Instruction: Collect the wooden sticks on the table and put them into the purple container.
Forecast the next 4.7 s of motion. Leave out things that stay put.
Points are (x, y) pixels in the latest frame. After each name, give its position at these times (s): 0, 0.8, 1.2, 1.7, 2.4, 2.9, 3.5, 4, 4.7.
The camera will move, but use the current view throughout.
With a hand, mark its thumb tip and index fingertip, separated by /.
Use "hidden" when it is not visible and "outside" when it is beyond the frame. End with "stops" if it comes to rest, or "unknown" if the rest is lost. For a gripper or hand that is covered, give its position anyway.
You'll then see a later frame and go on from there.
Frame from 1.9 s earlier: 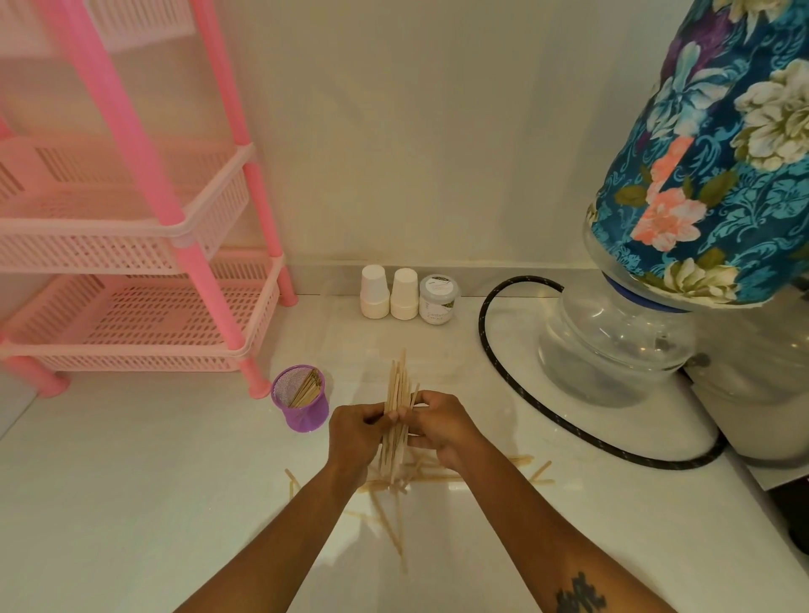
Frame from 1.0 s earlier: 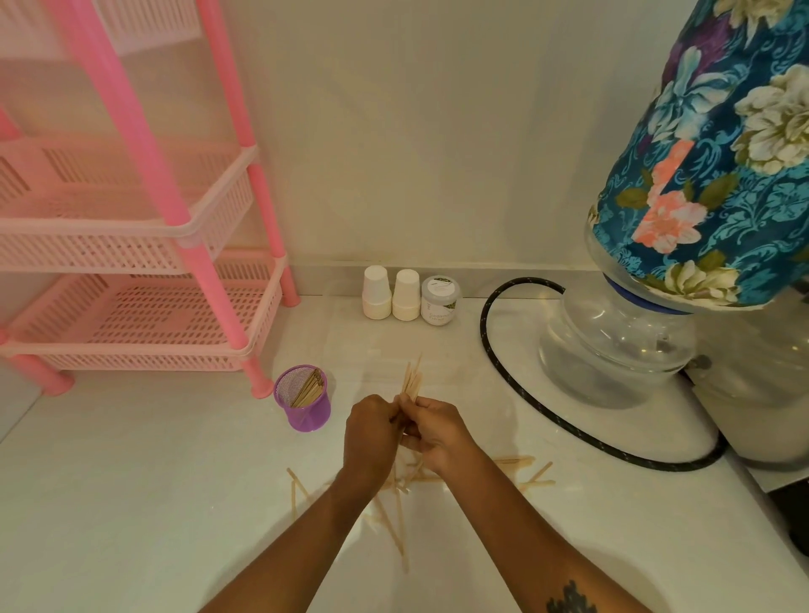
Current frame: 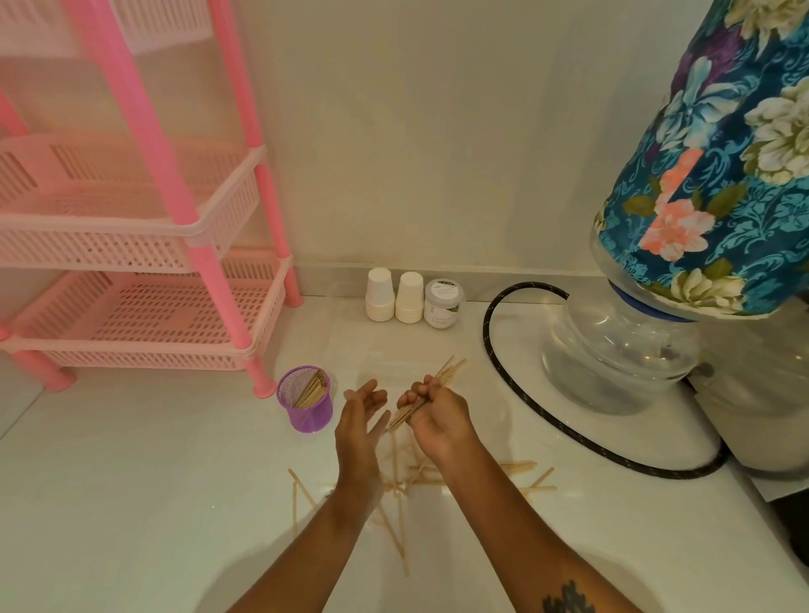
bundle of wooden sticks: (423, 396) (401, 402) (405, 394) (392, 410) (395, 412) (399, 420) (404, 428) (404, 433) (401, 423)
left hand: (353, 391)/(378, 384) (342, 401)/(393, 391) (362, 392)/(399, 391) (322, 335)/(373, 340) (350, 333)/(407, 359) (378, 348)/(424, 382) (411, 371)/(431, 417) (410, 381)/(404, 428) (396, 384)/(387, 422)
right hand: (427, 387)/(419, 383) (402, 393)/(383, 405) (402, 395)/(381, 408) (396, 412)/(392, 433) (401, 411)/(394, 433) (395, 409)/(388, 429) (401, 417)/(396, 443) (393, 421)/(391, 442) (405, 408)/(396, 423)

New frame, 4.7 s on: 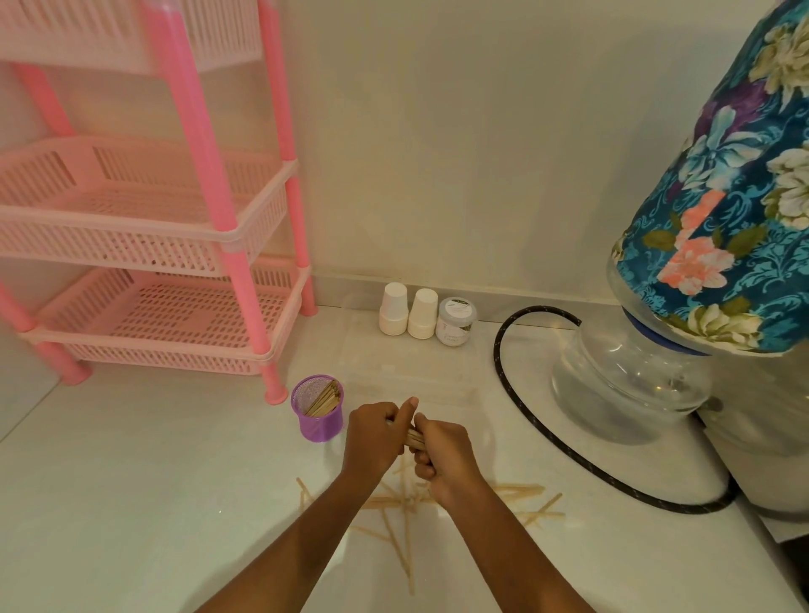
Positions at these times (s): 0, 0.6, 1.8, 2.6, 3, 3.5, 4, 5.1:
bundle of wooden sticks: (415, 439) (376, 416) (319, 399) (318, 395) hidden hidden hidden hidden
bunch of wooden sticks: (407, 501) (407, 501) (407, 501) (407, 501) (407, 501) (407, 501) (412, 499) (422, 485)
left hand: (412, 398)/(401, 436) (364, 380)/(354, 416) (333, 428)/(307, 374) (333, 426)/(297, 376) (308, 452)/(277, 416) (289, 532)/(318, 458) (336, 530)/(356, 467) (384, 495)/(389, 494)
right hand: (419, 423)/(410, 438) (386, 407)/(383, 412) (332, 387)/(327, 389) (338, 398)/(334, 380) (391, 424)/(391, 403) (526, 576)/(488, 459) (516, 525)/(491, 476) (465, 479)/(458, 472)

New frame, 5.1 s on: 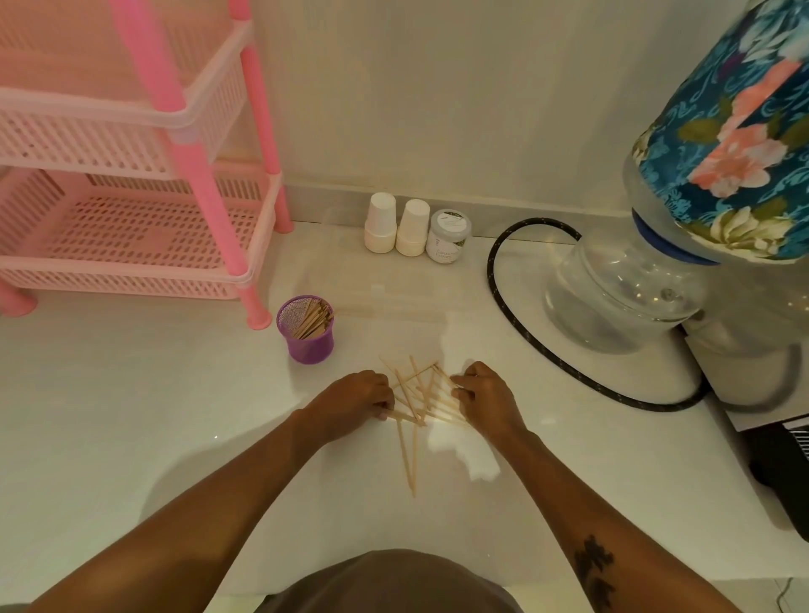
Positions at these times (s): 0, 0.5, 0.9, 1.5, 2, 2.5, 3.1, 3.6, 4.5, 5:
bunch of wooden sticks: (418, 399) (402, 403) (400, 403) (405, 411) (400, 412) (399, 415) (396, 415) (402, 393) (444, 349) (415, 357)
left hand: (384, 411)/(389, 410) (391, 412)/(397, 378) (390, 410)/(391, 379) (391, 407)/(391, 390) (389, 405)/(391, 397) (394, 406)/(394, 402) (395, 418)/(395, 410) (395, 397)/(401, 382) (357, 340)/(376, 344) (383, 335)/(402, 334)
right hand: (462, 393)/(455, 387) (423, 396)/(417, 392) (390, 441)/(407, 394) (421, 437)/(409, 392) (427, 415)/(417, 404) (423, 415)/(415, 408) (420, 429)/(414, 413) (435, 394)/(417, 386) (451, 369)/(440, 370) (417, 362)/(400, 359)

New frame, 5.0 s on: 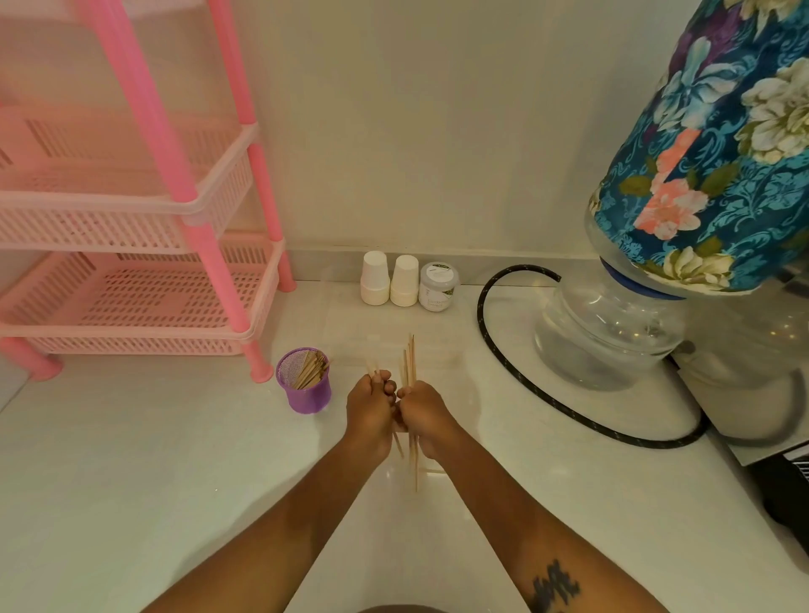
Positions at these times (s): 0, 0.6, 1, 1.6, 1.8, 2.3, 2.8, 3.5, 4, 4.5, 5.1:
bunch of wooden sticks: (407, 402) (396, 399) (395, 397) (404, 386) (416, 360) (410, 352) (402, 361) (399, 380) (391, 400) (393, 409) (392, 420)
left hand: (374, 381)/(392, 380) (375, 374)/(391, 371) (385, 371)/(361, 350) (387, 365)/(396, 365) (360, 386)/(400, 390) (362, 383)/(404, 370) (366, 383)/(402, 378) (334, 339)/(388, 334) (355, 313)/(410, 342) (389, 331)/(431, 380) (389, 340)/(439, 392)
right hand: (407, 407)/(391, 404) (388, 399)/(371, 407) (387, 381)/(372, 398) (397, 374)/(387, 388) (414, 346)/(405, 354) (404, 342)/(388, 350) (397, 361)/(377, 367) (399, 387)/(397, 402) (396, 408)/(397, 424) (393, 411)/(394, 428) (386, 417)/(393, 435)

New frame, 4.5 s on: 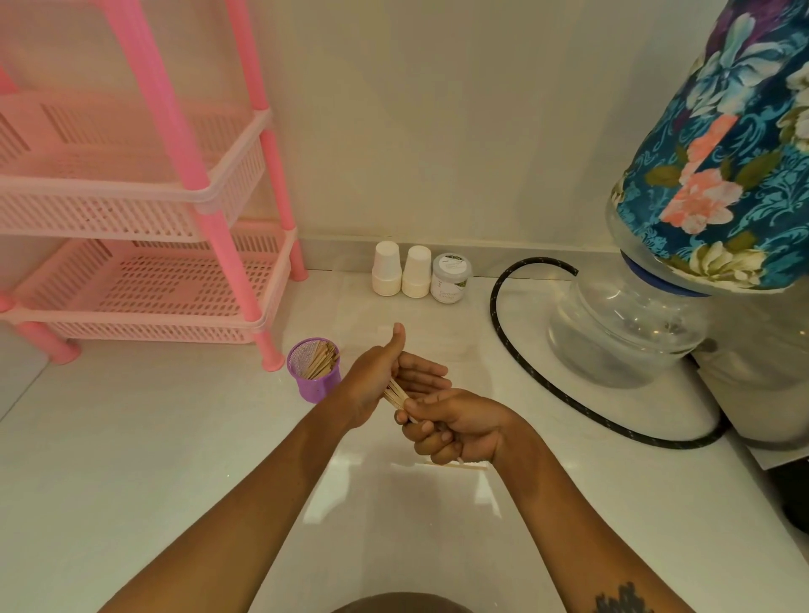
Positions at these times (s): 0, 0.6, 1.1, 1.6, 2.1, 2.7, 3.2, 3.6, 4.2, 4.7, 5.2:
bunch of wooden sticks: (403, 402) (402, 413) (437, 353) (432, 354) (420, 372) (404, 400) (404, 416) (416, 406) (405, 414) (391, 396) (383, 385)
left hand: (401, 324)/(442, 374) (401, 332)/(451, 386) (357, 355)/(400, 356) (425, 356)/(424, 350) (354, 324)/(413, 329) (408, 315)/(454, 376) (424, 376)/(407, 423) (409, 369)/(405, 412) (400, 370)/(405, 407) (377, 353)/(382, 383) (376, 377)/(390, 373)
right hand: (403, 404)/(404, 422) (396, 411)/(403, 428) (446, 326)/(431, 336) (430, 340)/(410, 358) (415, 364)/(412, 386) (399, 393)/(404, 415) (397, 407)/(399, 421) (411, 364)/(404, 399) (409, 364)/(393, 396) (385, 378)/(382, 389) (375, 372)/(377, 378)

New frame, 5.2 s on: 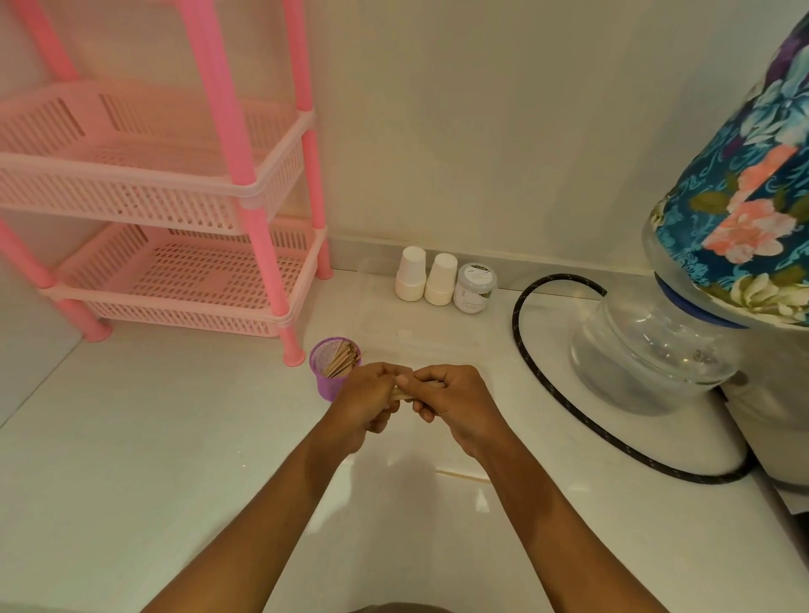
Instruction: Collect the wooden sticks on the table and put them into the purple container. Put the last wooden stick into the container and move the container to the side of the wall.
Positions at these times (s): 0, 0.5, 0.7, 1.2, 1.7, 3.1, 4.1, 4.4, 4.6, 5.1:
bunch of wooden sticks: (406, 391) (400, 390) (398, 386) (384, 377) (374, 348) (333, 363) hidden hidden hidden hidden
single wooden stick: (464, 475) (464, 475) (464, 475) (464, 475) (464, 475) (464, 475) (464, 475) (471, 487) (474, 492) (446, 484)
left hand: (398, 382)/(413, 379) (384, 378)/(407, 375) (379, 372)/(403, 366) (356, 358)/(381, 352) (355, 380)/(313, 337) (360, 377)/(325, 336) (393, 478)/(366, 427) (428, 499)/(426, 453) (435, 503)/(439, 476) (424, 478)/(431, 468)
right hand: (400, 377)/(401, 383) (401, 372)/(398, 384) (402, 368)/(396, 379) (397, 369)/(395, 365) (402, 342)/(400, 340) (334, 361)/(329, 359) (507, 469)/(504, 449) (491, 490)/(486, 490) (498, 500)/(488, 493) (473, 487)/(461, 470)

